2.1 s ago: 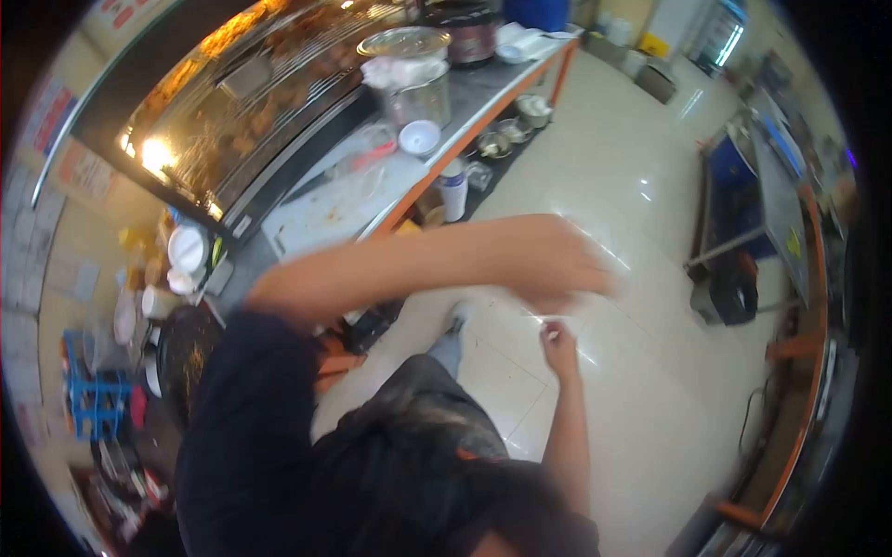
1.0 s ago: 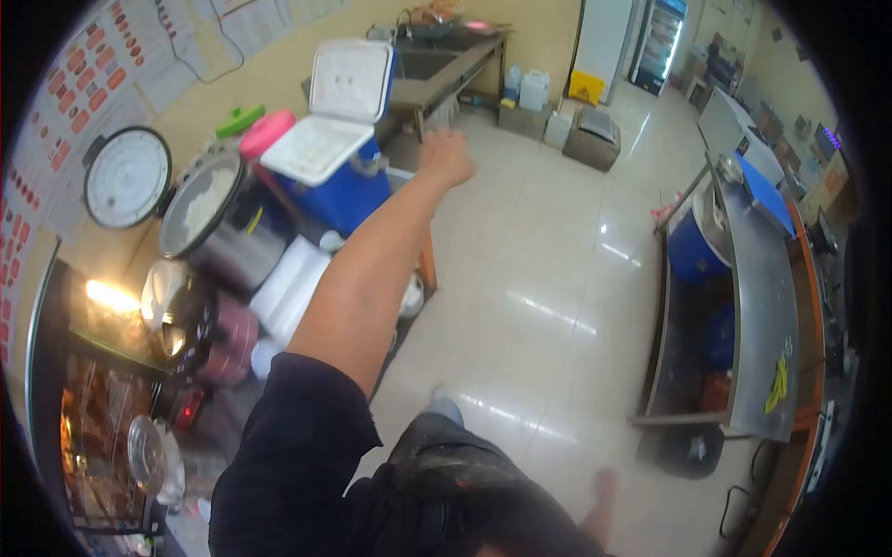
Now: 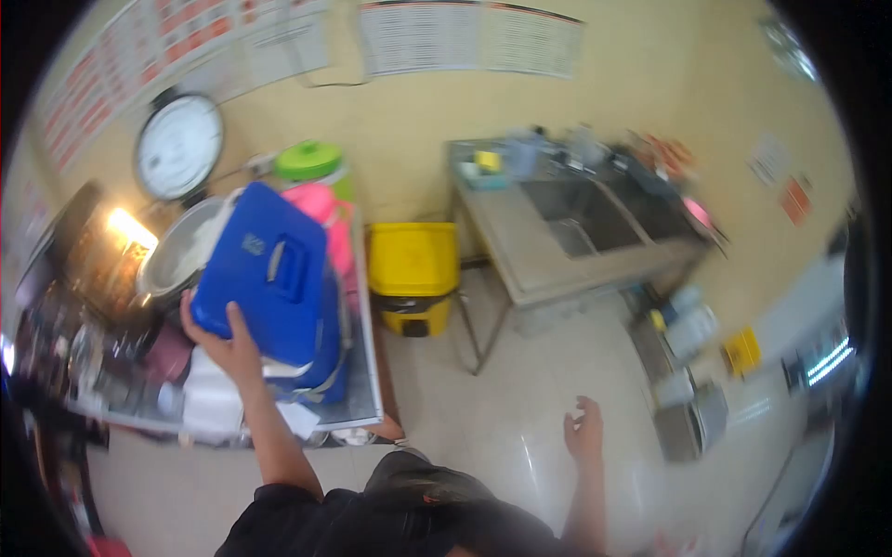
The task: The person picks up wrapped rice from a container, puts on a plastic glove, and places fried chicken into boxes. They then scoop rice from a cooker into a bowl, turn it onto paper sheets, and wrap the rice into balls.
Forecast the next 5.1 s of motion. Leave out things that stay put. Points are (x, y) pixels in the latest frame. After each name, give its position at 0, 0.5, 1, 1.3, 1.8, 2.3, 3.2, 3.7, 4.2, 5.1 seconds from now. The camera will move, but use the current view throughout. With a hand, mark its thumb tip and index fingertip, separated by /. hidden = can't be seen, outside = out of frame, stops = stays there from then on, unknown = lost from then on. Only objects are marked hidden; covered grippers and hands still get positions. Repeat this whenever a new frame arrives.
blue cooler lid: (265, 272) (256, 311) stops
pink round lid: (312, 203) (312, 203) (312, 203) (299, 210) (268, 192) (266, 257) (259, 264) (259, 264) (259, 264) (295, 220)
paper-wrapped rice ball: hidden hidden hidden hidden (300, 167) (295, 214) (332, 155) (266, 178) (345, 338) (396, 461)
paper-wrapped rice ball: hidden hidden hidden hidden (290, 240) (290, 240) (294, 236) (252, 229) (322, 322) (368, 448)
left hand: (227, 306)/(186, 298) (201, 360)/(182, 363) (257, 237)/(247, 232) (301, 203)/(293, 194) (255, 192)/(249, 182) (265, 248)/(242, 250) (304, 239)/(297, 235) (246, 219)/(244, 231) (335, 348)/(312, 343) (396, 483)/(367, 467)
right hand: (568, 421)/(578, 403) (380, 207)/(380, 194) (306, 155)/(303, 138) (310, 148)/(306, 135) (309, 148)/(304, 135) (305, 224)/(287, 220) (342, 163)/(330, 146) (284, 200)/(269, 177) (278, 260)/(251, 246) (286, 210)/(285, 197)

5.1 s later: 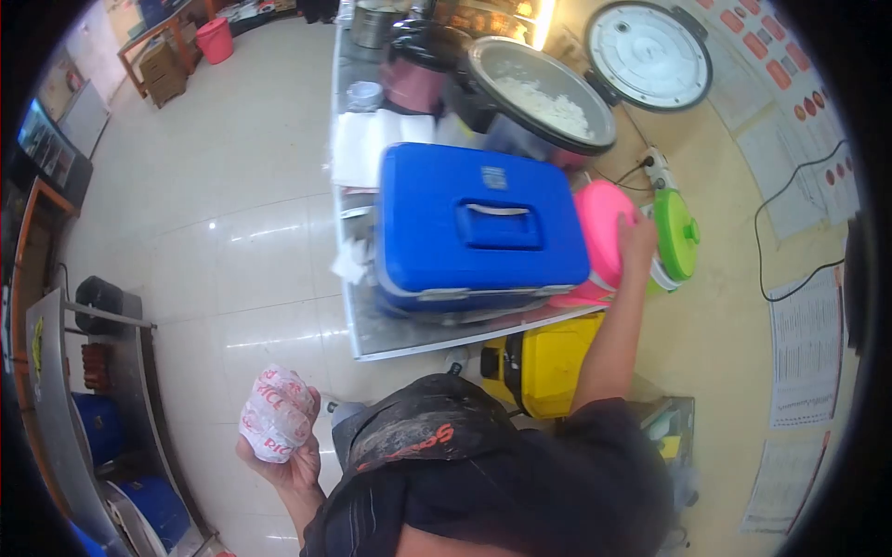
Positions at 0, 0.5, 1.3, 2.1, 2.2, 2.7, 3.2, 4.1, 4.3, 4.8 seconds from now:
pink round lid: (608, 230) (430, 160) hidden hidden hidden hidden hidden hidden hidden hidden
paper-wrapped rice ball: (273, 425) (170, 352) (178, 125) outside outside outside outside outside stops
paper-wrapped rice ball: (284, 393) (195, 338) (175, 149) (246, 32) (245, 28) (244, 13) outside outside stops
left hand: (234, 436)/(265, 384) (147, 352)/(175, 326) (167, 126)/(178, 133) (245, 14)/(248, 19) (246, 9)/(247, 14) outside outside outside outside outside
right hand: (619, 214)/(634, 209) (244, 274)/(252, 257) (171, 113)/(178, 120) outside outside outside outside outside outside outside

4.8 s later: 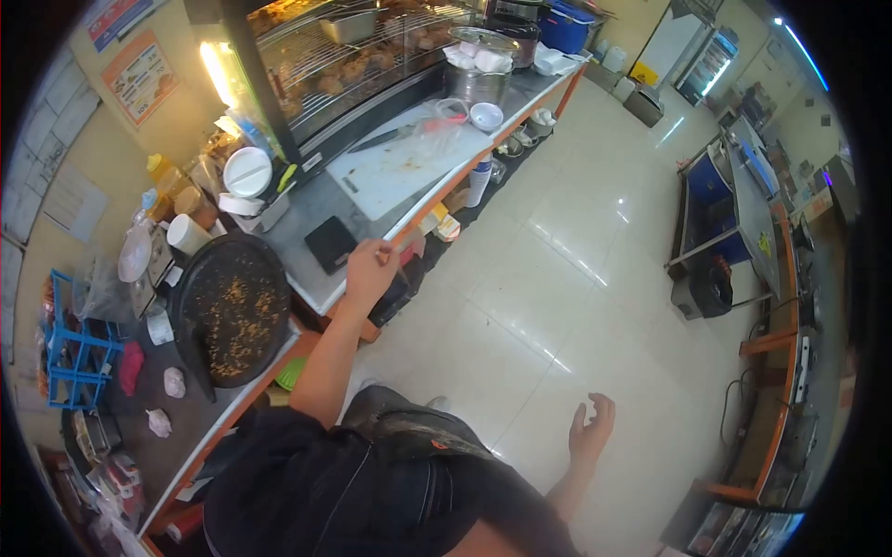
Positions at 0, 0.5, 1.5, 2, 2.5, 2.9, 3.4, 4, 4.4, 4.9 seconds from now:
red and white takeaway box: hidden hidden hidden hidden hidden hidden hidden (448, 376) (387, 501) (219, 517)
red and white takeaway box: hidden hidden hidden hidden hidden hidden hidden (449, 369) (389, 506) (213, 459)
left hand: (393, 250)/(388, 247) (447, 139)/(440, 135) (583, 192)/(578, 185) (573, 207)/(570, 203) (424, 215)/(415, 214) (423, 253)/(416, 250) (433, 253)/(428, 248) (484, 366)/(481, 367) (439, 497)/(436, 489) (231, 542)/(238, 539)
right hand: (580, 406)/(588, 395) (535, 225)/(528, 216) (545, 217)/(532, 205) (563, 167)/(538, 183) (529, 217)/(516, 227) (462, 226)/(457, 227) (442, 241)/(438, 233) (506, 363)/(481, 363) (453, 478)/(424, 480) (251, 442)/(234, 431)

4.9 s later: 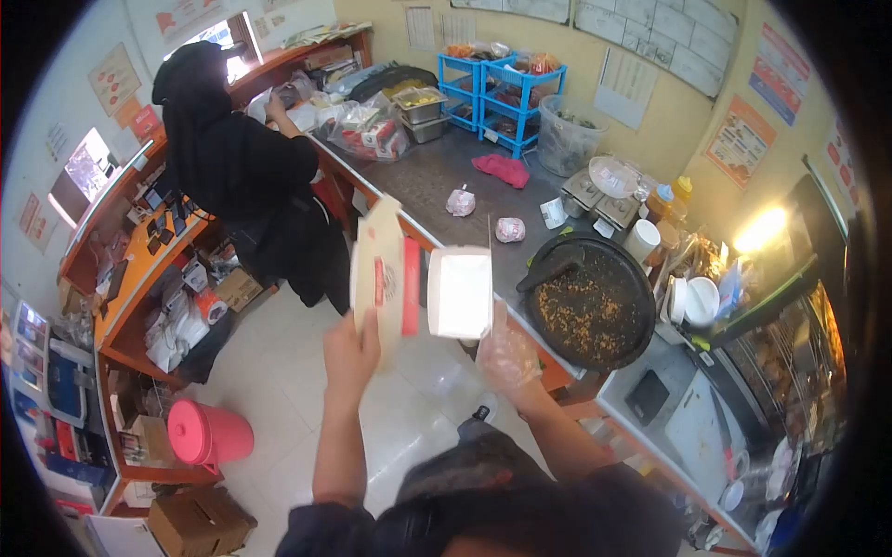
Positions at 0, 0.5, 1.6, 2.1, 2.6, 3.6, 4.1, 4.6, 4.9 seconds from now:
paper-wrapped rice ball: (510, 230) (510, 230) (523, 145) (488, 205) (483, 172) hidden hidden hidden hidden
paper-wrapped rice ball: (461, 202) (461, 202) (466, 186) (437, 153) (439, 146) hidden hidden hidden hidden
red and white takeaway box: (386, 283) (429, 183) (441, 158) stops
red and white takeaway box: (461, 292) (476, 223) (489, 208) stops
sliding glass door: hidden hidden hidden hidden hidden (812, 418) (812, 418) (820, 410) (807, 395)
left hand: (374, 312)/(374, 317) (432, 177)/(427, 177) (459, 194)/(470, 177) (442, 158)/(429, 146) (439, 150)/(433, 141) (715, 314)/(715, 310) (721, 410)/(721, 400) (723, 481)/(724, 471) (733, 477)/(734, 465)
right hand: (487, 345)/(496, 325) (482, 257)/(496, 240) (512, 155)/(519, 142) (476, 215)/(480, 206) (471, 201)/(478, 183) (779, 474)/(790, 468) unknown

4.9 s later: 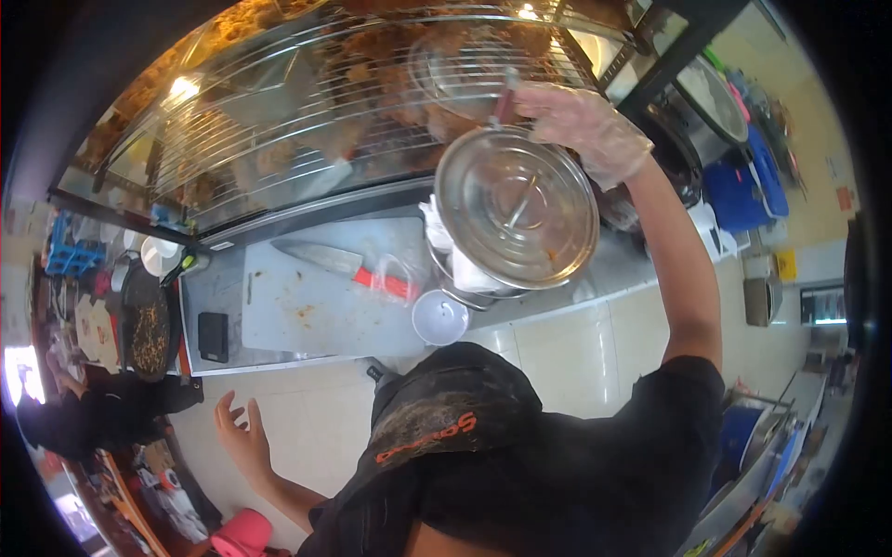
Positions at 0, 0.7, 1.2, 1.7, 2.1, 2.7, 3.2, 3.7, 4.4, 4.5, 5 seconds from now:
sliding glass door: (383, 104) (315, 121) stops
left hand: (250, 404)/(232, 394) (250, 422)/(231, 415) (256, 409)/(237, 403) (257, 441)/(239, 437) (253, 433)/(236, 429) (251, 434)/(233, 429) (253, 451)/(237, 448) (242, 436)/(227, 431) (241, 434)/(227, 429) (242, 437)/(228, 432) (242, 419)/(229, 413)
right hand: (542, 128)/(520, 99) (502, 51)/(515, 42) (447, 70)/(457, 60) unknown

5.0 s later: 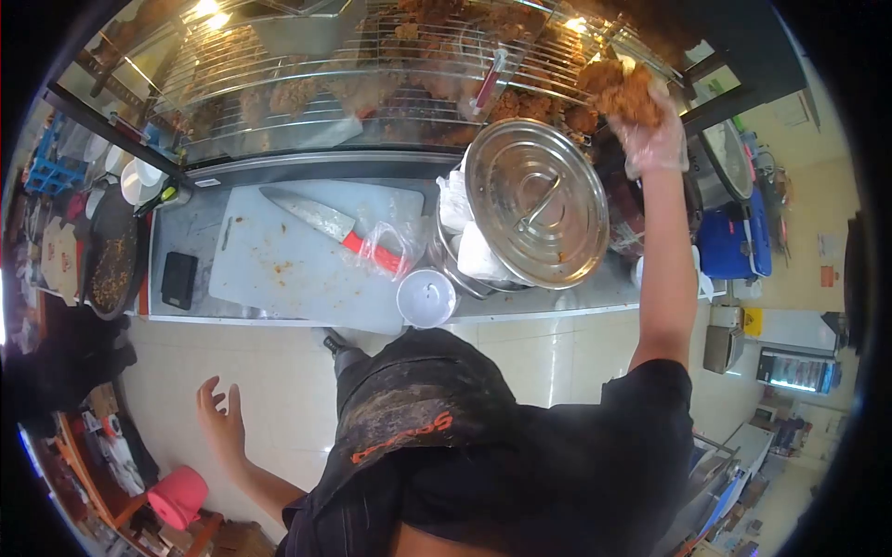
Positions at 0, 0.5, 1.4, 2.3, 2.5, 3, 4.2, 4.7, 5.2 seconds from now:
sliding glass door: (383, 72) (383, 72) (383, 72) (383, 72) (383, 72) (383, 72) (383, 72) (384, 60) (376, 37)
fried chicken piece: (602, 77) (476, 125) (21, 295) (57, 280) (57, 280) (57, 280) hidden hidden hidden
fried chicken piece: (631, 102) (580, 186) (21, 284) (28, 251) (47, 252) (65, 270) hidden hidden hidden
left hand: (233, 390)/(217, 380) (199, 402)/(186, 394) (150, 473)/(151, 478) (53, 334)/(53, 332) (51, 282)/(55, 282) (64, 279)/(65, 274) (146, 307)/(154, 303) (195, 344)/(202, 342) (260, 380)/(263, 375)
right hand: (651, 90)/(635, 76) (615, 164)/(564, 84) (14, 294)/(19, 293) (21, 261)/(27, 254) (39, 265)/(43, 258) (28, 295)/(24, 284) (170, 446)/(174, 446) (419, 95)/(478, 123) (542, 101)/(546, 116)

